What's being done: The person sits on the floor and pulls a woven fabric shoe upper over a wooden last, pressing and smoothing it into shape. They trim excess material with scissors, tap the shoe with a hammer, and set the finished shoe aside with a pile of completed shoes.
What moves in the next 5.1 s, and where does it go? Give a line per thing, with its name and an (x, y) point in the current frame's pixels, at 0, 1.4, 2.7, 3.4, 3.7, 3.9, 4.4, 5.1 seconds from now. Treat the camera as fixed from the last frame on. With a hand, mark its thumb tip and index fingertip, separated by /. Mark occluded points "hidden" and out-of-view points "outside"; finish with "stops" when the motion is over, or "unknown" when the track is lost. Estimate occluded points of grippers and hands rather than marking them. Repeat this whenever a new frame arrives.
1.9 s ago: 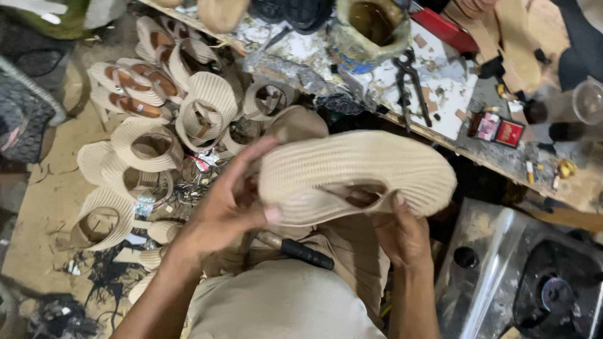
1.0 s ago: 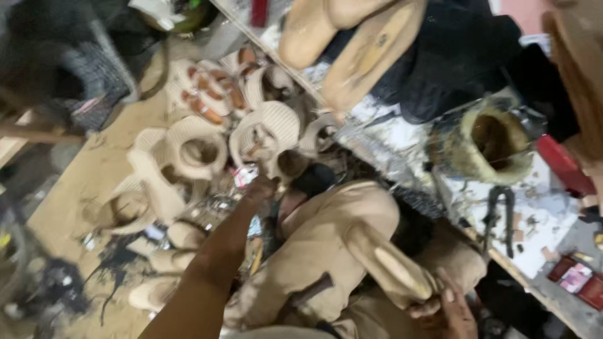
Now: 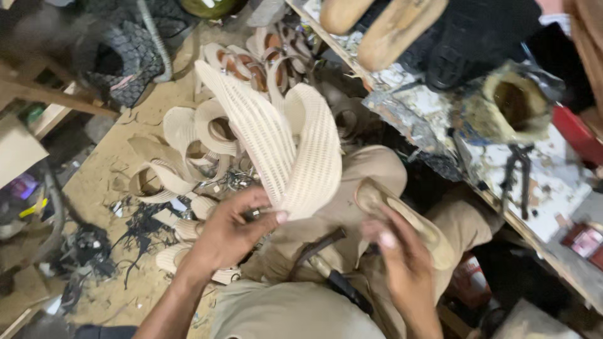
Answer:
wooden shoe last: (405, 221) (431, 264) (393, 216) (392, 209) (385, 211) (388, 207) (401, 202) (351, 209)
cream woven shoe upper: (250, 127) (251, 145) (179, 161) stops
cream woven shoe upper: (316, 151) (393, 164) (261, 108) stops
cream woven shoe upper: hidden hidden (270, 139) (243, 143) (204, 165) stops
cream woven shoe upper: hidden hidden (316, 102) (316, 102) (316, 102) (316, 102) (329, 98) (268, 144)
left hand: (281, 222)/(286, 205) (195, 211)/(199, 197) (299, 162)/(296, 147) (230, 164)/(222, 157) (225, 173)/(203, 146) (284, 158)/(282, 142) (334, 150)/(328, 134) (292, 168)/(289, 130)
right hand: (385, 232)/(384, 205) (398, 190)/(391, 166) (426, 229)/(427, 213) (421, 224)/(421, 208) (417, 222)/(416, 205) (419, 226)/(418, 208) (430, 232)/(429, 214) (358, 216)/(380, 173)

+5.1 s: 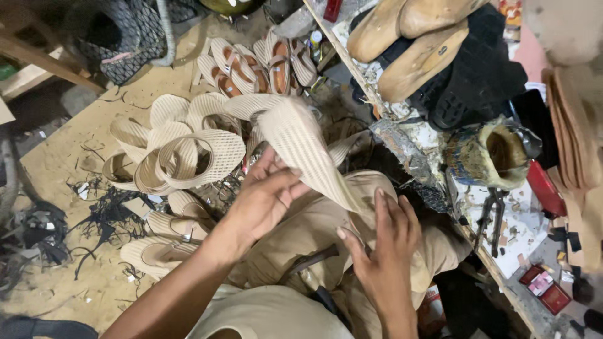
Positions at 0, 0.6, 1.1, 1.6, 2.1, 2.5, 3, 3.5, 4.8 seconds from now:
wooden shoe last: (363, 226) (443, 287) (443, 287) (440, 282) (438, 278) (413, 246) (407, 231) (401, 242) (415, 288)
cream woven shoe upper: (306, 153) (395, 275) (425, 255) (364, 219) (333, 210) (239, 147) (248, 198) stops
cream woven shoe upper: hidden (329, 156) (329, 156) (329, 156) (329, 156) (329, 156) (321, 142) (333, 153) (450, 234)
left hand: (294, 176)/(296, 139) (313, 284)/(347, 193) (355, 283)/(365, 210) (301, 188)/(334, 179) (258, 172)/(278, 133) (245, 147)/(217, 125) (312, 186)/(306, 166) (304, 162)/(283, 142) (356, 183)/(367, 167)
right hand: (349, 233)/(377, 195) (415, 259)/(422, 257) (452, 267)/(456, 256) (395, 274)/(392, 252) (381, 276)/(391, 251) (426, 265)/(430, 247) (427, 269)/(408, 250) (424, 267)/(405, 249) (513, 292)/(513, 262)

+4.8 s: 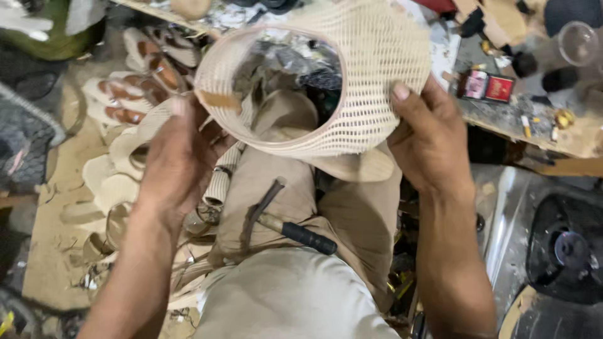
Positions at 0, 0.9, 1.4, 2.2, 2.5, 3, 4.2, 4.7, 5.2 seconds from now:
wooden shoe last: (353, 166) (353, 166) (353, 166) (327, 149) (326, 149) (326, 153) hidden hidden (324, 168)
cream woven shoe upper: (316, 85) (244, 99) (191, 112) (174, 140) stops
cream woven shoe upper: hidden hidden hidden hidden (231, 105) (222, 123) (200, 142) (240, 197) (270, 184)
left hand: (190, 99)/(221, 82) (171, 128)/(234, 126) (148, 151)/(168, 146) (275, 119)/(266, 106) (277, 118)/(274, 112) (230, 141)/(211, 139) (224, 139)/(207, 98) (171, 216)/(164, 221) (186, 187)/(182, 165)
right hand: (402, 94)/(392, 68) (307, 25)/(285, 3) (353, 123)/(345, 106) (372, 159)/(369, 145) (367, 152)/(364, 144) (371, 154)/(363, 139) (298, 92)/(297, 54) (388, 129)/(352, 99) (396, 153)/(374, 132)

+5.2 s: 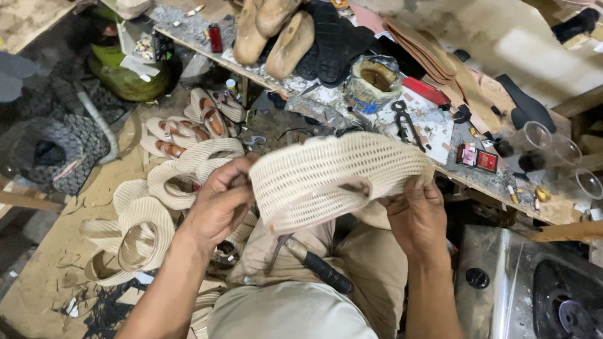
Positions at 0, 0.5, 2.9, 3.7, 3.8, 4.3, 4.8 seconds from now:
cream woven shoe upper: (337, 179) (258, 146) (226, 178) stops
cream woven shoe upper: hidden hidden outside (380, 132) (371, 124) (372, 122) (407, 166)
left hand: (261, 185)/(262, 168) (203, 155)/(214, 155) (18, 20)/outside (283, 101)/(294, 110) (285, 106)/(299, 111) (299, 104)/(310, 101) (338, 188)/(365, 108)
right hand: (420, 180)/(403, 165) (394, 158)/(385, 142) unknown

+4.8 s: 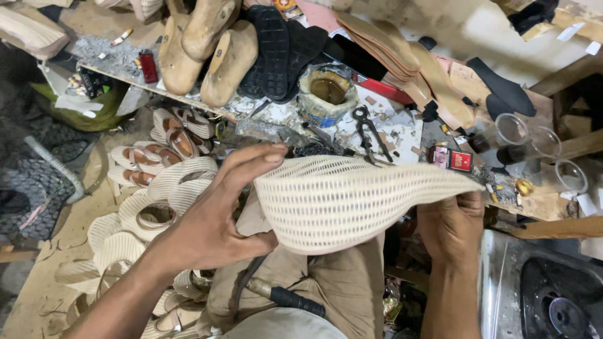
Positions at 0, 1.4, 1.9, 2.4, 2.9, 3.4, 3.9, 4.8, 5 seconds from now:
cream woven shoe upper: (353, 200) (368, 146) (400, 167) (422, 165) (431, 186) (384, 145) (375, 126) (323, 205) (325, 222)
left hand: (273, 240)/(279, 158) (255, 176)/(327, 197) (269, 182)/(331, 191) (259, 187)/(317, 176) (254, 194)/(314, 177) (299, 211)/(338, 221) (297, 202)/(334, 220) (262, 216)/(262, 177) (270, 224)/(266, 190)
right hand: (445, 191)/(450, 179) (507, 48)/(510, 36) (526, 64)/(530, 56) (538, 69)/(544, 64) (553, 74)/(561, 71) (494, 51)/(499, 51) (433, 21)/(434, 33) (381, 217)/(380, 201) (378, 232)/(373, 225)

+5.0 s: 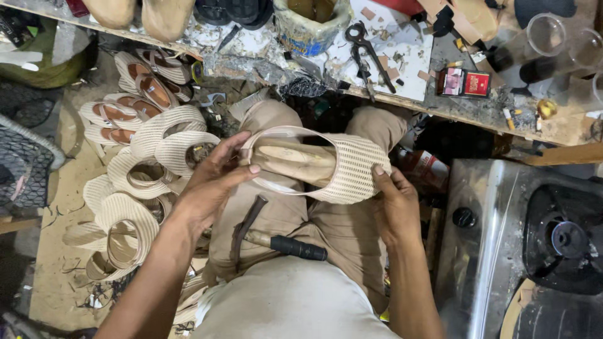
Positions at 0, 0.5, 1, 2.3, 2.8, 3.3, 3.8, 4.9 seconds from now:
wooden shoe last: (301, 164) (313, 163) (326, 164) (340, 164) (339, 163) (339, 165) (340, 161) (331, 164)
cream woven shoe upper: (318, 166) (320, 166) (328, 168) (343, 170) (341, 169) (333, 169) (341, 167) (336, 169)
left hand: (257, 175)/(249, 137) (272, 174)/(265, 140) (270, 167)/(268, 147) (292, 169)/(291, 138) (287, 166)/(291, 139) (272, 169)/(278, 148) (269, 150)/(276, 134) (263, 156)/(272, 156)
right hand: (377, 172)/(372, 164) (383, 174)/(378, 170) (399, 173)/(393, 173) (409, 177)/(401, 176) (407, 180)/(399, 178) (399, 183)/(399, 180) stops

